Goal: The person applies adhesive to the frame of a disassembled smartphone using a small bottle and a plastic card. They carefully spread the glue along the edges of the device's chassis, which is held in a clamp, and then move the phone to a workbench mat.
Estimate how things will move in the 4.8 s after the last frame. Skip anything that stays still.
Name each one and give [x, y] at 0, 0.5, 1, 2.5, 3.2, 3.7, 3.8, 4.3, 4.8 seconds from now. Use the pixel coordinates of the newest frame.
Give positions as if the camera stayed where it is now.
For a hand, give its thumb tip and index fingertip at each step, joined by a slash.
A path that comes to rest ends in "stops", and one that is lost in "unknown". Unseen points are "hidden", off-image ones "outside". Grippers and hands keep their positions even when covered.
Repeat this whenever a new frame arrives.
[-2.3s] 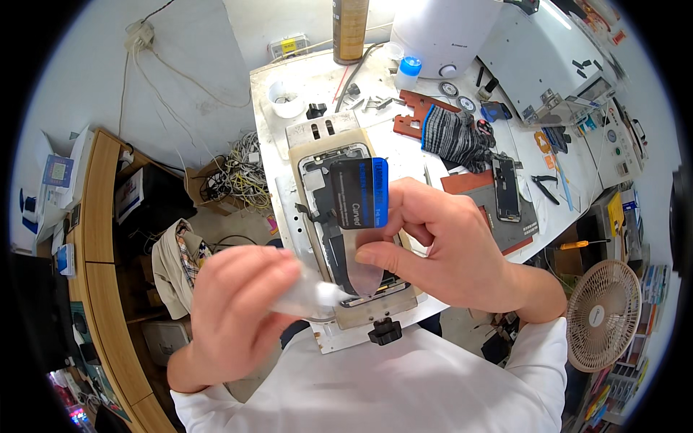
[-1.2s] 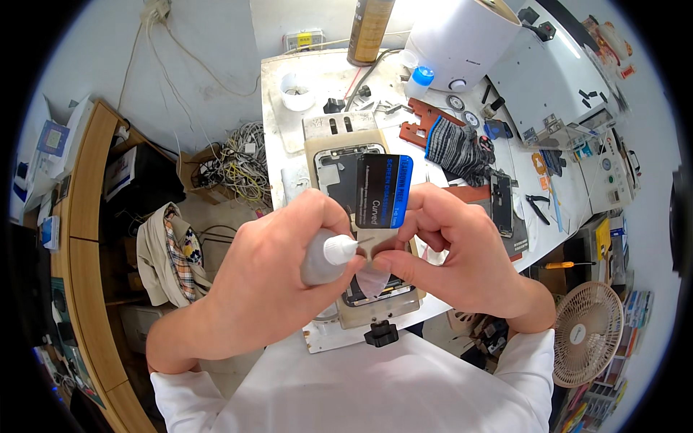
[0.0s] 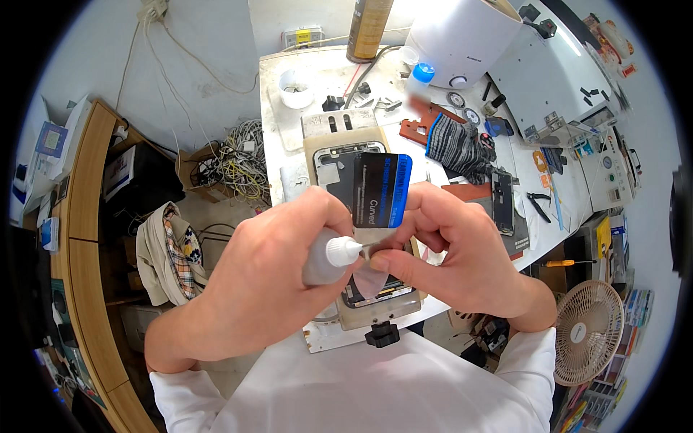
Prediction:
left hand: [343, 259]/[334, 241] [345, 264]/[337, 246] [347, 264]/[338, 246] [346, 263]/[338, 244] [345, 262]/[336, 244] [345, 261]/[340, 244] [347, 257]/[341, 238] [356, 265]/[350, 243] [352, 267]/[347, 246]
right hand: [385, 263]/[378, 213] [379, 266]/[379, 228] [381, 266]/[383, 228] [375, 267]/[383, 242] [375, 266]/[381, 239] [381, 267]/[382, 230] [385, 264]/[385, 224] [391, 260]/[384, 214] [393, 259]/[383, 208]

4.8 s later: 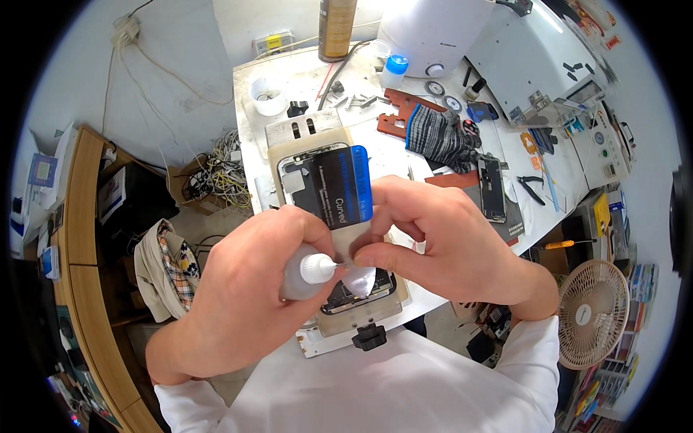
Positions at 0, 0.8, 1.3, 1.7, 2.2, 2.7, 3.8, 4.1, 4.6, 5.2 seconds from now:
small translucent needle-tip squeeze bottle: [306, 272] [275, 309] [289, 302] [299, 300] [217, 270] [262, 254] [266, 261] [260, 254] [262, 255] [271, 256]
thin pry card with black and blue label: [348, 220] [336, 222] [328, 227] [329, 226] [328, 227] [328, 235] [326, 239] [322, 238] [322, 238] [330, 235]
left hand: [329, 272]/[317, 253] [269, 330]/[295, 282] [277, 320]/[308, 278] [285, 321]/[317, 283] [253, 287]/[230, 224] [311, 247]/[297, 222] [314, 255]/[296, 231] [307, 249]/[293, 225] [308, 252]/[296, 219] [314, 253]/[305, 219]
right hand: [368, 261]/[352, 210] [364, 256]/[346, 211] [361, 256]/[348, 221] [360, 255]/[365, 225] [360, 255]/[367, 230] [358, 256]/[365, 237] [356, 265]/[349, 241] [356, 265]/[348, 238] [358, 266]/[352, 242] [361, 266]/[359, 242]

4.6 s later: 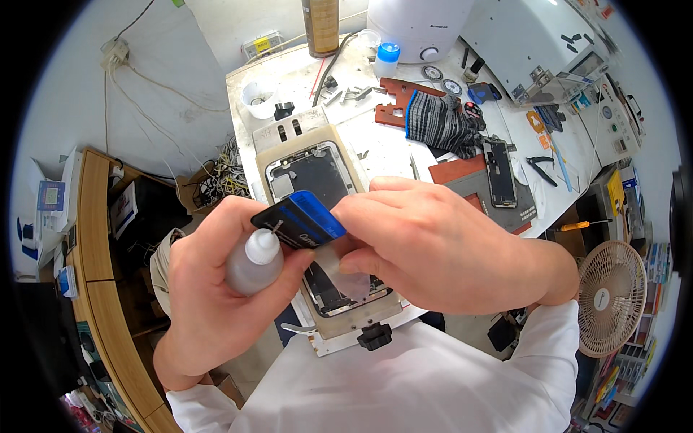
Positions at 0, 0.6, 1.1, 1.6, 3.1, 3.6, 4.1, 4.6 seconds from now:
small translucent needle-tip squeeze bottle: [254, 263] [263, 263] [261, 268] [279, 270] [285, 271] [286, 315] [297, 309] [298, 309]
left hand: [301, 256]/[285, 225] [307, 257]/[294, 224] [302, 271]/[293, 230] [317, 270]/[314, 213] [322, 271]/[323, 214] [284, 325]/[285, 284] [291, 326]/[323, 292] [294, 325]/[324, 297]
right hand: [356, 267]/[346, 242] [359, 266]/[353, 243] [358, 274]/[350, 248] [359, 269]/[347, 247] [364, 272]/[349, 244] [366, 266]/[355, 244] stops

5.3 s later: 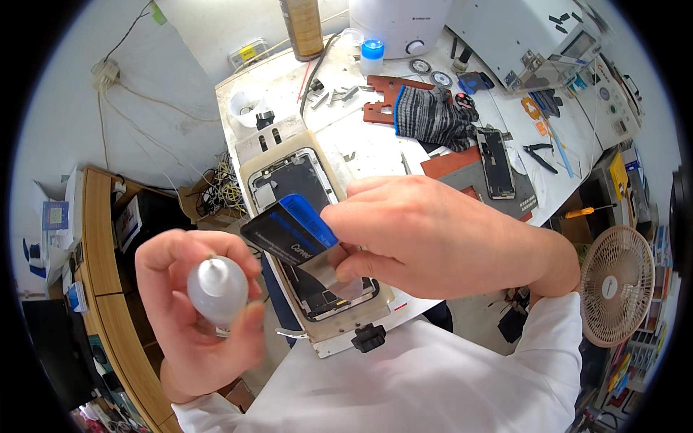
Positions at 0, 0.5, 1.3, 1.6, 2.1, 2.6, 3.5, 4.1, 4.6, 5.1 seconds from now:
small translucent needle-tip squeeze bottle: [218, 289] [239, 278] [245, 271] [246, 277] [245, 279] [246, 272] [241, 260] [211, 164] [261, 139] [273, 304]
thin pry card with black and blue label: [310, 248] [313, 250] [317, 246] [317, 251] [316, 254] [317, 247] [316, 236] [453, 202] [452, 217] [434, 203]
left hand: [272, 306]/[202, 240] [293, 271]/[257, 237] [299, 269]/[263, 230] [299, 274]/[265, 234] [300, 275]/[266, 236] [298, 269]/[265, 229] [294, 262]/[256, 214] [223, 166]/[205, 140] [272, 147]/[249, 116] [289, 321]/[242, 261]
right hand: [353, 270]/[341, 248] [354, 270]/[330, 246] [358, 266]/[326, 242] [356, 266]/[326, 243] [360, 267]/[331, 245] [361, 264]/[334, 244] [355, 265]/[336, 240] [458, 221]/[456, 210] [461, 232]/[465, 229] [368, 340]/[375, 285]

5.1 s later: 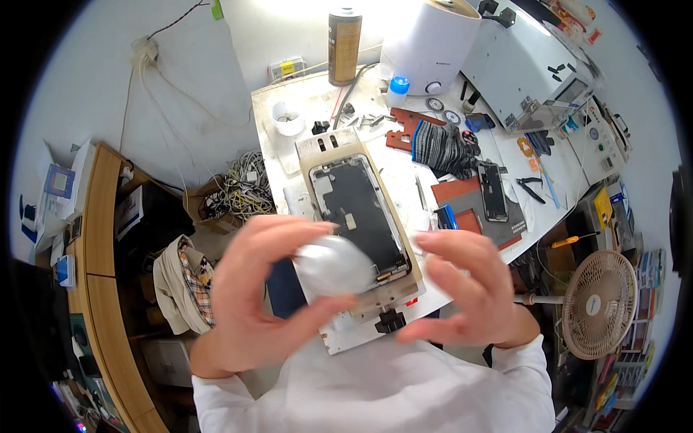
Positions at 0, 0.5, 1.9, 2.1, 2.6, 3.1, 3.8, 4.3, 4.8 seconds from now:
small translucent needle-tip squeeze bottle: [332, 268] [488, 224] [450, 239] [445, 249] [417, 272] [411, 273] [412, 273] [416, 269] [407, 272]
left hand: [338, 290]/[318, 224] [296, 145]/[296, 136] [336, 159]/[341, 154] [329, 159]/[336, 155] [322, 162]/[335, 155] stops
right hand: [406, 307]/[422, 251] [474, 249]/[495, 191] [451, 263]/[450, 215] [449, 267]/[444, 225] [449, 278]/[420, 254] [446, 280]/[413, 258] [451, 279]/[415, 258] [457, 276]/[417, 252] [449, 280]/[411, 254]

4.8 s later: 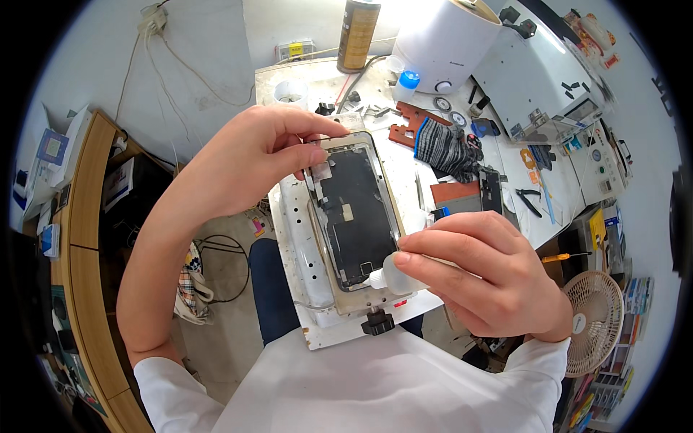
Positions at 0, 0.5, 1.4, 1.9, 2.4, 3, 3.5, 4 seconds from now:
small translucent needle-tip squeeze bottle: [401, 274] [402, 273] [448, 258] [394, 268] [393, 269] [469, 180] [406, 190] hidden
left hand: [320, 153]/[340, 139] [323, 153]/[342, 141] [325, 157]/[343, 139] [320, 179]/[323, 125] [319, 181]/[326, 129] [303, 171]/[311, 151] [295, 215]/[304, 207] [302, 285]/[318, 271]
right hand: [444, 286]/[408, 255] [447, 283]/[411, 253] [480, 270]/[451, 238] [437, 272]/[398, 254] [439, 272]/[396, 257] [463, 196]/[463, 155] [406, 202]/[411, 165] [408, 190]/[408, 195]

